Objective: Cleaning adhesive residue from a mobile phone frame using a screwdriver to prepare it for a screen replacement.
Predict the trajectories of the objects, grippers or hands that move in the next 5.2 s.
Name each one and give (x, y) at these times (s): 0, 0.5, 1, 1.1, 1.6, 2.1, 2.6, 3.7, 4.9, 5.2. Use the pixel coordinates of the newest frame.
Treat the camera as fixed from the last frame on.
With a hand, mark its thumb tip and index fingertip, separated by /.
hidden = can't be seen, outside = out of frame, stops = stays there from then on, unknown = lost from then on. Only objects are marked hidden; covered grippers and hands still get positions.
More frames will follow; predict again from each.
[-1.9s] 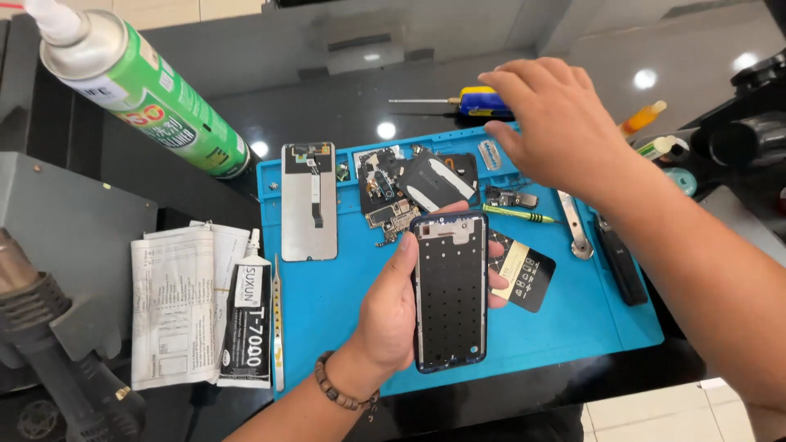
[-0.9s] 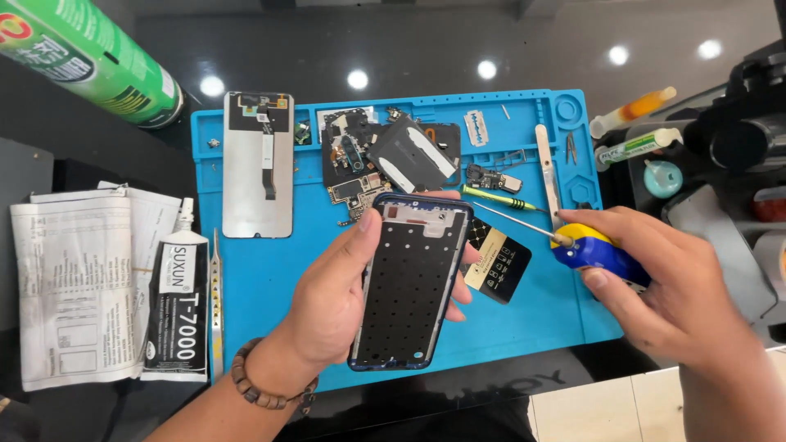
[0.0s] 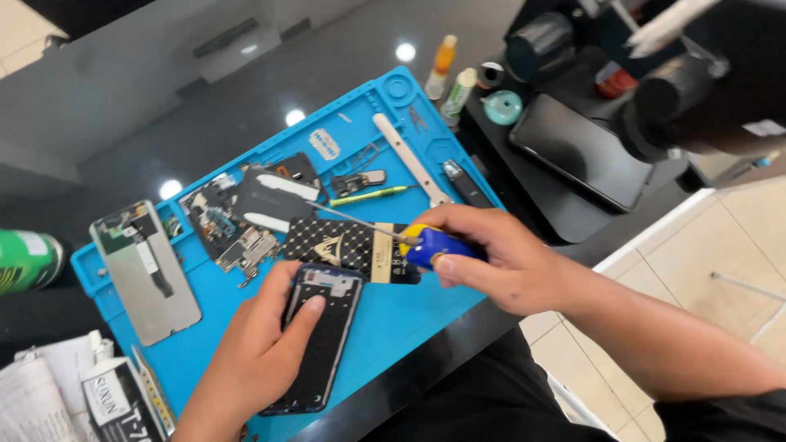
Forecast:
dark blue phone frame: (314, 340) (267, 328) (243, 324) stops
blue and yellow electric glue remover: (440, 249) (486, 293) (542, 374) (466, 365) (543, 407) (601, 440) (637, 440) outside outside outside
black charging cable: hidden hidden hidden hidden outside outside outside outside (619, 335) (598, 333)
left hand: (320, 295)/(321, 281) (266, 319)/(223, 315) (504, 376)/(505, 330) (461, 371)/(460, 315) (556, 404)/(538, 362) (630, 436)/(593, 393) (672, 441)/(627, 394) outside/(631, 411) (690, 433)/(679, 415) (669, 436)/(684, 425)
right hand: (438, 259)/(410, 242) (507, 305)/(453, 261) (642, 382)/(626, 306) (744, 303)/(721, 278) outside outside outside outside (595, 340)/(589, 351) (591, 347)/(573, 327)

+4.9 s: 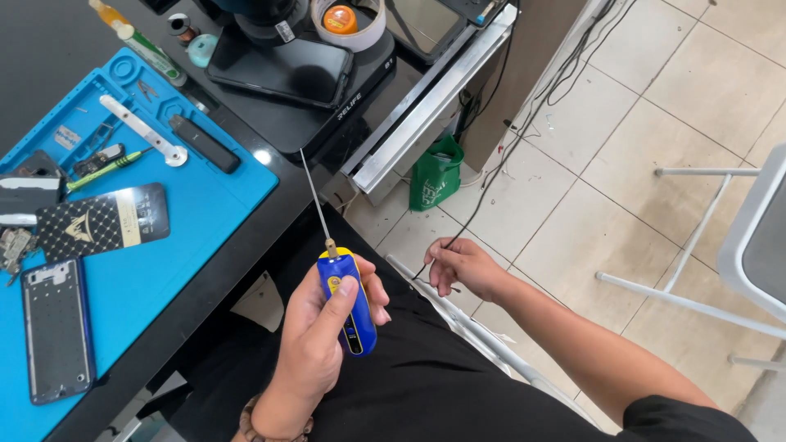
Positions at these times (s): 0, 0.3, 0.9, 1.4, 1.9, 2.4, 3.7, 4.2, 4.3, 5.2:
blue and yellow electric glue remover: (346, 301) (307, 313) (306, 305) (324, 305) (293, 320) (277, 318) (323, 301) (315, 300) (316, 302) (282, 312)
black charging cable: (454, 238) (479, 250) (614, 261) (597, 217) (421, 228) (460, 244) (568, 54) (534, 206) (518, 231) (438, 281)
left hand: (349, 279)/(372, 271) (279, 278)/(335, 272) (275, 283)/(322, 256) (287, 284)/(337, 259) (264, 301)/(311, 272) (240, 312)/(283, 275) (291, 290)/(332, 264) (287, 289)/(328, 260) (288, 287)/(331, 261) (248, 284)/(301, 269)
right hand: (434, 249)/(430, 262) (474, 266)/(459, 253) (602, 267)/(601, 261) (614, 185)/(604, 185) (437, 241)/(420, 240) (452, 251)/(445, 256) (605, 52)/(601, 55) (525, 218)/(521, 217) (508, 239)/(504, 241) (449, 224)/(437, 235)

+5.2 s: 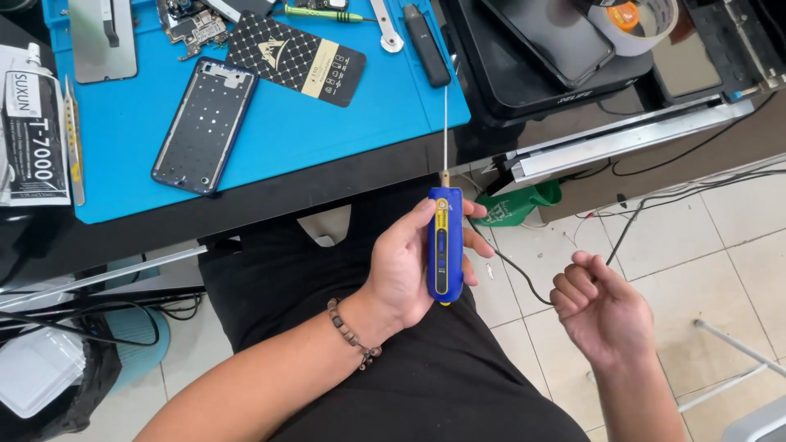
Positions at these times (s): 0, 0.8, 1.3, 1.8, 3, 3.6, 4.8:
blue and yellow electric glue remover: (445, 244) (495, 308) (425, 239) (401, 230) (410, 224) (411, 215) (380, 37)
black charging cable: (549, 301) (634, 253) (526, 269) (525, 247) (534, 247) (521, 243) (424, 151)
left hand: (438, 201)/(481, 217) (514, 286)/(531, 288) (420, 207)/(448, 195) (390, 201)/(414, 178) (416, 220)/(411, 184) (422, 222)/(416, 185) (181, 97)/(157, 45)
right hand: (593, 259)/(580, 261) (664, 206)/(615, 233) (510, 275)/(485, 271) (473, 283)/(457, 275) (440, 277)/(442, 269) (429, 271)/(437, 272) (394, 20)/(369, 16)

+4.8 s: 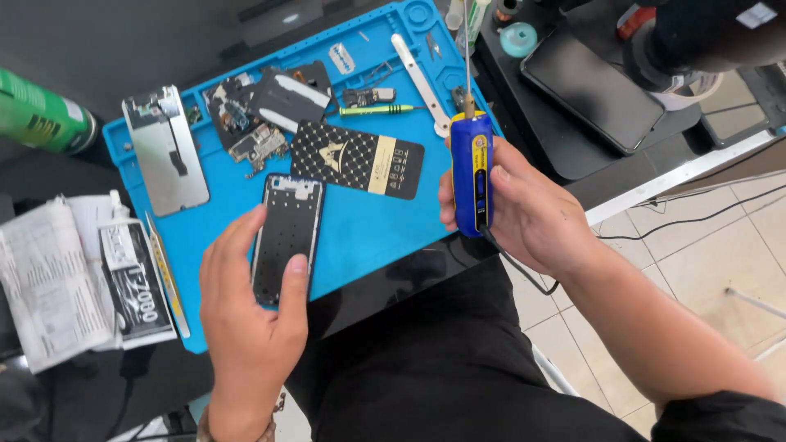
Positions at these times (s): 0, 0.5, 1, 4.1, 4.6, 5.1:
dark blue phone frame: (287, 239) (292, 233) (298, 231) (314, 227) (318, 243) (315, 249)
blue and yellow electric glue remover: (472, 173) (453, 134) (455, 113) hidden hidden hidden
black charging cable: (536, 282) (497, 218) (504, 192) hidden hidden hidden
green precision screwdriver: (376, 109) (376, 109) (376, 109) (376, 109) (372, 115) (419, 117)
left hand: (301, 260)/(268, 214) (317, 241)/(260, 199) (326, 236)/(263, 188) (307, 212)/(302, 173) (339, 258)/(307, 184) (337, 254)/(305, 189)
right hand: (494, 170)/(450, 144) (464, 138)/(441, 95) (457, 131)/(443, 77) (657, 236)/(623, 200) (396, 126)/(384, 97) (410, 131)/(423, 112)

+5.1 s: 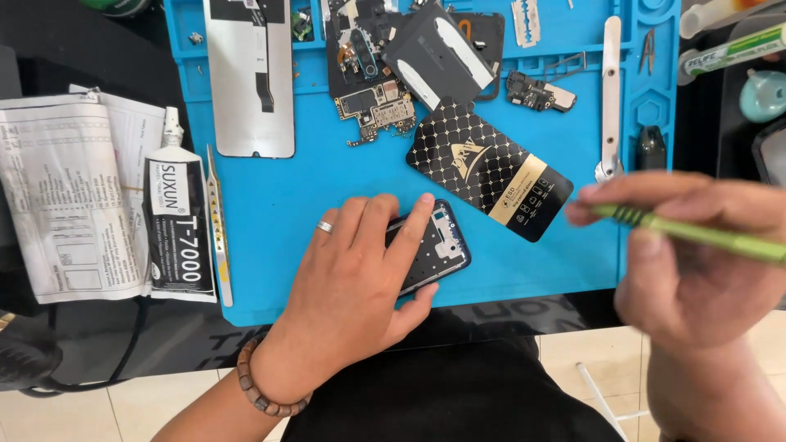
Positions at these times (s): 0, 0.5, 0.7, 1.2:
green precision screwdriver: (688, 231) (505, 311) (501, 310) (493, 301)
left hand: (431, 283)/(426, 199) (454, 269)/(438, 201) stops
right hand: (644, 226)/(682, 212) (495, 310)/(484, 288) (492, 307)/(481, 284) (479, 301)/(474, 279)

